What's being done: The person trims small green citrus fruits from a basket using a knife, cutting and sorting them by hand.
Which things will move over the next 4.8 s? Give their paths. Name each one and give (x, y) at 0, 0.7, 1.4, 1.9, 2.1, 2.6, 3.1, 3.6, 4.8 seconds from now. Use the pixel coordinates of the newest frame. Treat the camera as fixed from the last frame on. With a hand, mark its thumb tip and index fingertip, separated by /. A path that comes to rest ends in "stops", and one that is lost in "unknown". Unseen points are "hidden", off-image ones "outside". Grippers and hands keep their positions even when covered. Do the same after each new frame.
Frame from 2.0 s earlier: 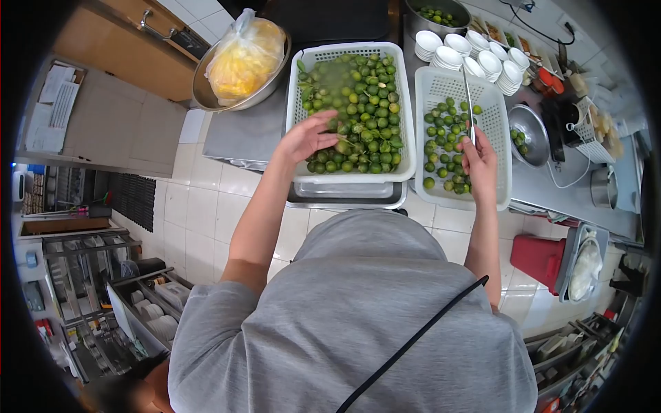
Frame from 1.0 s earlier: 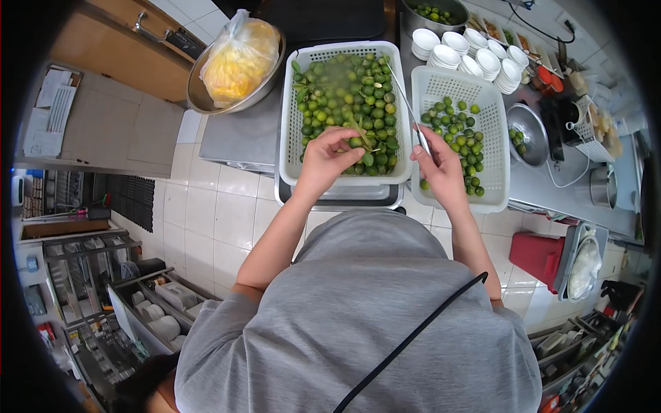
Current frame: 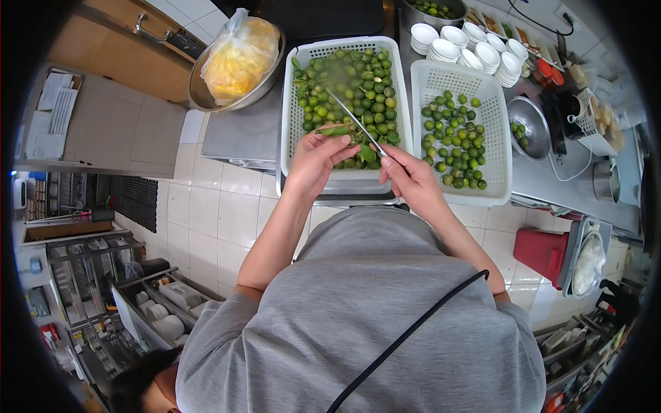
steel knife with dark handle: (365, 131) (398, 126) (412, 120) (428, 121) (421, 120) (415, 121) (396, 138) (386, 142) (457, 109)
small green citrus fruit: (348, 142) (388, 149) hidden hidden hidden hidden hidden hidden hidden
small green citrus fruit: hidden hidden hidden (337, 146) (342, 126) (323, 132) (340, 130) (351, 138) hidden
small green citrus fruit: hidden hidden hidden hidden hidden (329, 122) (355, 123) (355, 120) hidden
left hand: (343, 136)/(348, 129) (384, 158)/(387, 138) (378, 136)/(378, 120) (340, 146)/(338, 141) (337, 130)/(343, 126) (326, 119)/(327, 117) (359, 135)/(355, 115) (356, 126)/(354, 112) (424, 134)/(421, 126)
right hand: (387, 160)/(376, 146) (393, 156)/(394, 143) (422, 155)/(421, 132) (436, 154)/(432, 134) (431, 155)/(426, 136) (426, 157)/(422, 138) (412, 168)/(407, 148) (404, 171)/(398, 149) (460, 138)/(459, 120)

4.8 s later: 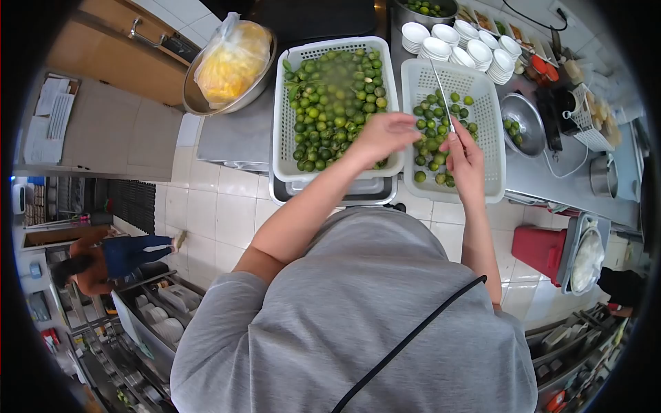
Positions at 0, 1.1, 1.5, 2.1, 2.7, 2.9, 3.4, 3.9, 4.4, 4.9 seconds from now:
steel knife with dark handle: (446, 107) (360, 137) (371, 135) (358, 135) (350, 137) (348, 139) (365, 140) (374, 132) (359, 135) (369, 136)
small green citrus fruit: hidden hidden (333, 136) (331, 124) (330, 130) (326, 130) (350, 164) hidden hidden hidden
small green citrus fruit: hidden hidden hidden hidden hidden hidden hidden (338, 109) (323, 122) (348, 156)
left hand: (413, 133)/(410, 126) (327, 129)/(331, 119) (341, 138)/(333, 131) (327, 132)/(331, 115) (331, 126)/(334, 122) (329, 127)/(332, 122) (355, 157)/(358, 154) (339, 115)/(339, 105) (337, 120)/(336, 110) (353, 153)/(354, 143)
right hand: (449, 136)/(449, 119) (375, 159)/(369, 142) (384, 156)/(380, 139) (375, 161)/(370, 144) (372, 164)/(366, 144) (371, 164)/(365, 144) (378, 157)/(374, 140) (386, 155)/(384, 139) (378, 159)/(374, 140) (382, 155)/(378, 140)

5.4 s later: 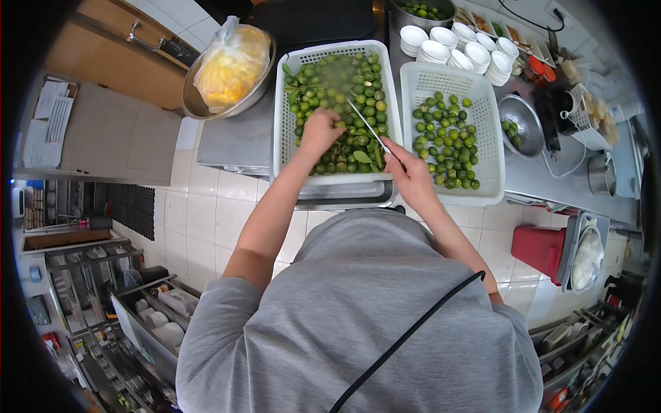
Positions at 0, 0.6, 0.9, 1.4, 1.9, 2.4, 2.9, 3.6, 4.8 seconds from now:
steel knife with dark handle: (376, 135) (381, 129) (386, 128) (366, 135) (375, 132) (381, 127) (418, 123) (406, 117) (357, 139)
small green citrus fruit: hidden hidden hidden hidden (332, 152) (331, 143) (379, 132) hidden hidden
small green citrus fruit: hidden hidden hidden hidden hidden hidden hidden (314, 116) (356, 152)
left hand: (340, 127)/(335, 118) (332, 126)/(328, 122) (333, 126)/(332, 114) (316, 121)/(323, 110) (332, 156)/(332, 145) (345, 150)/(340, 145) (380, 135)/(384, 135) (315, 121)/(309, 111) (346, 150)/(346, 140)
right hand: (388, 158)/(386, 142) (394, 156)/(389, 139) (399, 155)/(394, 138) (382, 159)/(378, 141) (390, 157)/(384, 137) (395, 156)/(391, 138) (426, 151)/(423, 132) (417, 146)/(413, 127) (375, 161)/(371, 142)

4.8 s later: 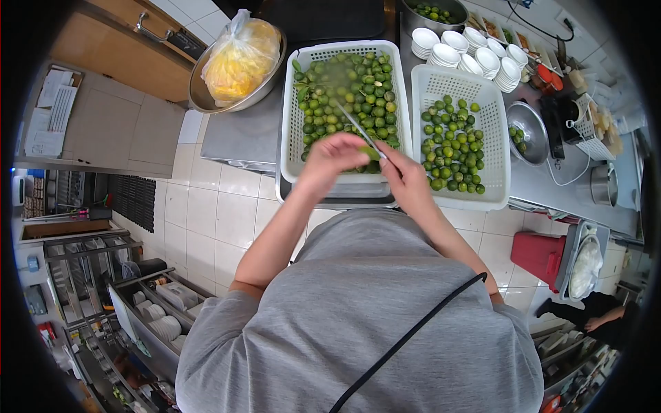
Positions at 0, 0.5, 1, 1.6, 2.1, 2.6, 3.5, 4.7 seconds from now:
steel knife with dark handle: (369, 139) (379, 137) (378, 138) (357, 148) (375, 135) (374, 137) (355, 148) (377, 134)
small green citrus fruit: hidden (330, 135) (332, 122) (310, 133) (314, 138) hidden hidden hidden
small green citrus fruit: hidden hidden hidden hidden hidden (310, 124) (312, 134) (320, 150)
left hand: (357, 150)/(358, 140) (328, 139)/(328, 130) (330, 127)/(332, 118) (323, 127)/(324, 120) (315, 123)/(321, 121) (319, 128)/(319, 120) (323, 131)/(325, 120) (329, 143)/(331, 137)
right hand: (385, 163)/(382, 143) (392, 161)/(390, 145) (391, 163)/(388, 147) (376, 170)/(370, 149) (387, 158)/(384, 142) (387, 162)/(384, 146) (374, 169)/(369, 150) (390, 159)/(387, 143)

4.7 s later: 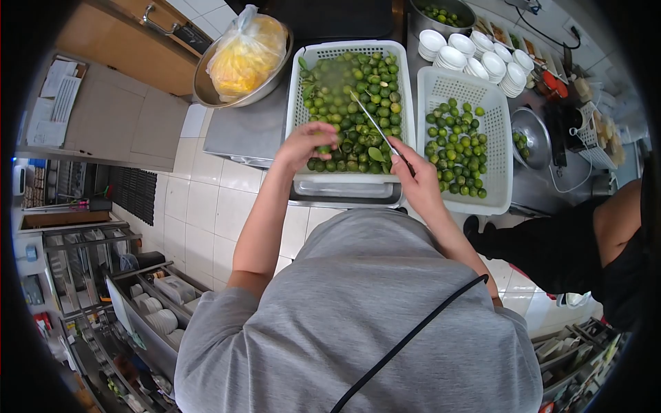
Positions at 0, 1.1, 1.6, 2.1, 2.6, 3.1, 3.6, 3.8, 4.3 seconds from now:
steel knife with dark handle: (382, 134) (401, 126) (388, 137) (400, 141) (390, 132) (365, 149) (387, 132) stops
left hand: (333, 142)/(336, 135) (380, 118)/(376, 108) (375, 121)/(372, 110) (399, 109)/(393, 103) (332, 129)/(331, 115) (334, 126)/(334, 118) (334, 122)/(335, 115) (338, 126)/(332, 123) (341, 120)/(347, 108)
right hand: (394, 160)/(391, 144) (409, 160)/(406, 139) (398, 161)/(393, 148) (407, 160)/(401, 150) (401, 162)/(397, 145) (385, 172)/(378, 150) (399, 158)/(395, 140) stops

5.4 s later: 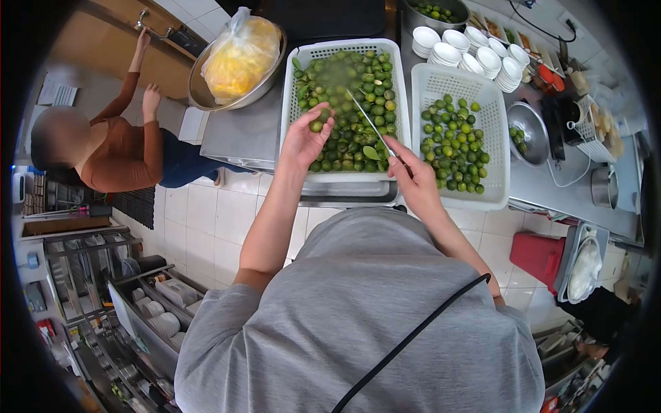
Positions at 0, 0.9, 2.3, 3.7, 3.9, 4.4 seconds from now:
steel knife with dark handle: (378, 133) (359, 147) (388, 134) (397, 139) (395, 134) (361, 145)
small green citrus fruit: (324, 115) (319, 132) hidden hidden hidden hidden
small green citrus fruit: hidden hidden hidden (352, 118) (341, 121) (337, 130)
left hand: (316, 111)/(326, 106) (334, 130)/(332, 123) (343, 117)/(341, 113) (354, 123)/(350, 114) (338, 121)/(342, 115) (328, 133)/(332, 122)
right hand: (392, 162)/(388, 142) (379, 171)/(372, 150) (401, 163)/(397, 142) (405, 153)/(398, 142) (404, 155)/(397, 141) (378, 167)/(373, 148)

